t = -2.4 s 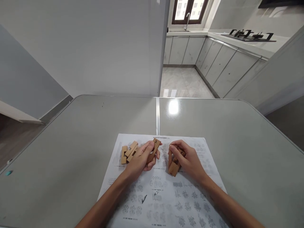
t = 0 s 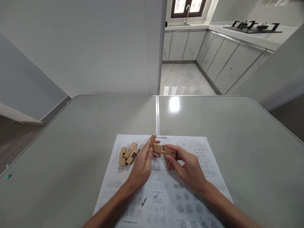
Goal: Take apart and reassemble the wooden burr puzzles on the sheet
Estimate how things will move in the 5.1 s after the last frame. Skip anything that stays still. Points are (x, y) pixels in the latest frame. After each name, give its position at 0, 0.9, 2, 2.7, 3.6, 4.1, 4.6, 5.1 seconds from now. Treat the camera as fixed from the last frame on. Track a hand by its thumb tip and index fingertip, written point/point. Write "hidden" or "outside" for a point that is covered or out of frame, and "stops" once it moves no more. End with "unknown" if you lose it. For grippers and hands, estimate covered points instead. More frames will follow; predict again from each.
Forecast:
dark wooden slotted puzzle piece: (152, 142) (157, 142) (159, 144) (163, 148) (154, 157) (156, 157) (152, 151) (151, 150)
dark wooden notched puzzle piece with black mark: (164, 151) (166, 154) (167, 156) (167, 158) (166, 161) (166, 160) (159, 156) (158, 156)
dark wooden locking puzzle piece: (170, 163) (170, 163) (170, 163) (170, 163) (170, 163) (170, 163) (170, 163) (169, 156)
left hand: (153, 148)/(156, 135) (157, 150)/(156, 135) (158, 152)/(159, 137) (160, 154)/(161, 138) (156, 149)/(160, 147) (156, 149)/(162, 147) (150, 144)/(155, 144) (149, 144)/(154, 144)
right hand: (169, 156)/(165, 148) (167, 159)/(163, 148) (166, 160)/(164, 150) (165, 160)/(166, 154) (163, 165)/(162, 158) (164, 164)/(163, 157) (171, 150)/(171, 149) (169, 156)/(168, 152)

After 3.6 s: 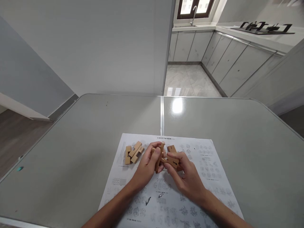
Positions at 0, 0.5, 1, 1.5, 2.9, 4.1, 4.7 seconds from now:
dark wooden slotted puzzle piece: (160, 156) (161, 156) (157, 150) (156, 149) (163, 151) (163, 148) (160, 147)
dark wooden notched puzzle piece with black mark: (171, 161) (172, 159) (164, 156) (164, 155) (168, 158) (164, 155) (164, 157)
dark wooden locking puzzle piece: (172, 151) (172, 151) (172, 151) (175, 155) (183, 155) (179, 156) (181, 151)
left hand: (162, 149)/(165, 147) (162, 148)/(167, 146) (156, 143)/(160, 144) (155, 142)/(159, 143) (160, 150)/(166, 147) (160, 147)/(164, 147) (156, 143)/(161, 146)
right hand: (168, 165)/(167, 157) (170, 163)/(169, 157) (176, 150)/(176, 149) (173, 156)/(173, 152) (172, 159)/(181, 165) (170, 158)/(178, 164) (181, 146)/(175, 151)

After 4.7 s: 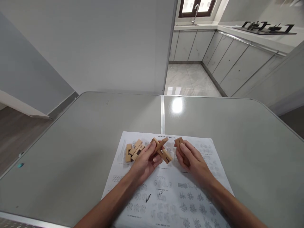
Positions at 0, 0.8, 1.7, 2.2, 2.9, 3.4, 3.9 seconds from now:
dark wooden slotted puzzle piece: (161, 145) (166, 156) (158, 162) (154, 167) (195, 137) (205, 138) (204, 138)
dark wooden notched puzzle piece with black mark: (164, 155) (168, 167) (164, 169) (160, 173) (190, 131) (202, 132) (202, 135)
dark wooden locking puzzle piece: (181, 149) (177, 156) (169, 164) (167, 172) (191, 138) (200, 138) (199, 137)
left hand: (156, 141)/(162, 144) (166, 149)/(169, 157) (162, 146)/(168, 155) (162, 150)/(167, 158) (159, 144)/(166, 146) (163, 149)/(167, 152) (152, 154)/(153, 155)
right hand: (181, 144)/(175, 149) (179, 153)/(173, 157) (171, 157)/(169, 152) (168, 165)/(171, 169) (190, 138)/(186, 143) (198, 135)/(196, 137) (181, 145)/(180, 152)

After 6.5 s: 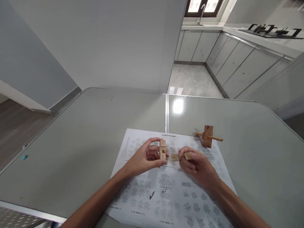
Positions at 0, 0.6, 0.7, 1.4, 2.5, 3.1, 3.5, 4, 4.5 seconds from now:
light wooden notched puzzle block: (163, 151) (165, 157) (164, 157) (166, 158) (164, 154) (158, 145) (164, 155) (164, 157) (168, 164)
light wooden notched puzzle block: (188, 156) (170, 154) (171, 154) (166, 156) (164, 149) (158, 141) (161, 149) (160, 151) (165, 155)
light wooden notched puzzle block: (175, 157) hidden hidden hidden hidden (172, 152) (170, 156) (170, 159) (170, 156)
left hand: (167, 163)/(163, 142) (169, 174)/(167, 149) (169, 173)/(166, 148) (170, 173)/(166, 150) (161, 149)/(164, 144) (163, 153)/(160, 137) (170, 167)/(165, 146) (169, 170)/(167, 149) (174, 178)/(171, 150)
right hand: (188, 152)/(180, 157) (178, 155)/(169, 149) (178, 155)/(172, 150) (175, 160)/(172, 155) (174, 157)/(173, 147) (172, 161)/(173, 142) (174, 161)/(171, 150) (173, 163)/(171, 153) (171, 167)/(170, 151)

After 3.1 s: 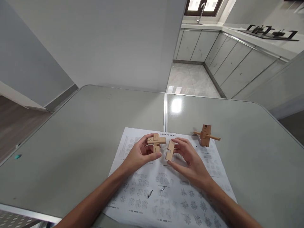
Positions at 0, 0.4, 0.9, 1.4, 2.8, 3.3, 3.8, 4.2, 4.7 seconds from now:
light wooden notched puzzle block: (156, 144) (162, 154) (162, 156) (166, 163) (191, 131) stops
light wooden notched puzzle block: (157, 140) (159, 148) (158, 150) (163, 154) (194, 132) stops
light wooden notched puzzle block: (170, 151) (168, 155) (168, 158) (168, 155) (191, 134) stops
left hand: (161, 152)/(159, 137) (168, 167)/(164, 145) (167, 169)/(165, 149) (172, 177)/(170, 149) (164, 152)/(163, 145) (161, 150)/(163, 153) stops
right hand: (170, 160)/(171, 141) (172, 160)/(169, 149) (172, 163)/(169, 152) (169, 166)/(169, 150) (192, 137)/(186, 140) (177, 146)/(176, 151) stops

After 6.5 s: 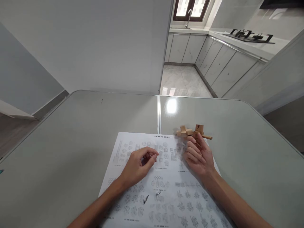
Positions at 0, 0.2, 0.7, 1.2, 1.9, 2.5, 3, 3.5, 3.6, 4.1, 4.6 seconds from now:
dark wooden slotted puzzle piece: (205, 137) (202, 133) (178, 148) (159, 170) (157, 164) (158, 165) (157, 166) (158, 168) (158, 168) (158, 162) (163, 151)
dark wooden notched puzzle piece with black mark: (199, 130) (196, 128) (185, 144) (165, 172) (153, 161) (153, 161) (151, 163) (150, 164) (151, 164) (153, 160) (161, 150)
dark wooden locking puzzle piece: (195, 135) (193, 134) (184, 157) (159, 164) (161, 163) (161, 164) (160, 164) (160, 166) (160, 165) (159, 169) (157, 172)
left hand: (156, 156)/(158, 159) (155, 156)/(158, 159) (156, 159)/(157, 157) (161, 202)/(165, 152) (166, 186)/(159, 146) (168, 187)/(159, 147) (168, 190)/(157, 148) (167, 195)/(159, 149) (166, 197)/(156, 147) (167, 193)/(165, 170) (164, 180)/(164, 171)
right hand: (197, 134)/(197, 144) (197, 133)/(197, 144) (172, 157)/(174, 170) (164, 176)/(169, 184) (165, 163)/(170, 177) (165, 162)/(169, 176) (168, 159)/(170, 181) (165, 163)/(169, 178) (165, 163)/(169, 179) (165, 161)/(167, 175) (170, 153)/(171, 168)

